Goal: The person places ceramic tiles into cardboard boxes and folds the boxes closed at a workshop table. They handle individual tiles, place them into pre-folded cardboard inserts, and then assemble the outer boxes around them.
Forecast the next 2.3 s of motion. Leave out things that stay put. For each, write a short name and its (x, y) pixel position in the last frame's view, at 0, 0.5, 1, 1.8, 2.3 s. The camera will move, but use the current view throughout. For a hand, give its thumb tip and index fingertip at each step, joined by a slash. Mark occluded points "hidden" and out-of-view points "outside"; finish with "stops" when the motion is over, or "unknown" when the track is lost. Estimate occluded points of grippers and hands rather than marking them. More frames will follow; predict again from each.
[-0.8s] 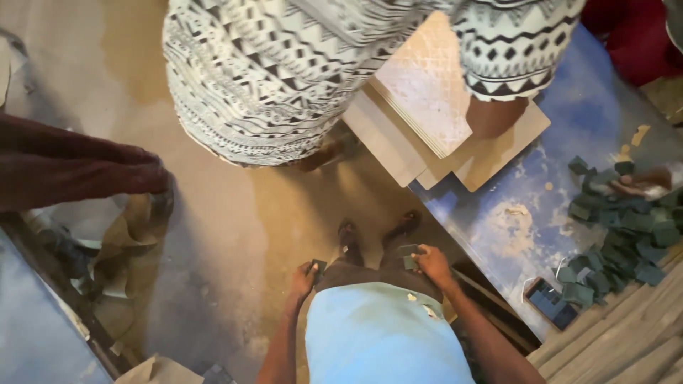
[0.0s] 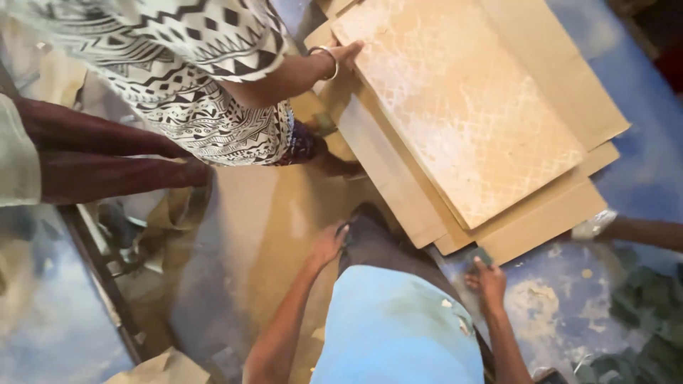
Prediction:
dark green corner protector: (344, 231) (354, 134) (324, 82) (331, 120) (349, 170)
dark green corner protector: (479, 257) (462, 239) (466, 237) hidden hidden
left hand: (346, 228)/(345, 225) (358, 129)/(354, 133) (323, 69)/(314, 73) (319, 100)/(318, 116) (348, 164)/(345, 166)
right hand: (474, 261)/(473, 264) (470, 232)/(461, 236) (472, 222)/(454, 235) (467, 222)/(456, 233) (467, 227)/(458, 239)

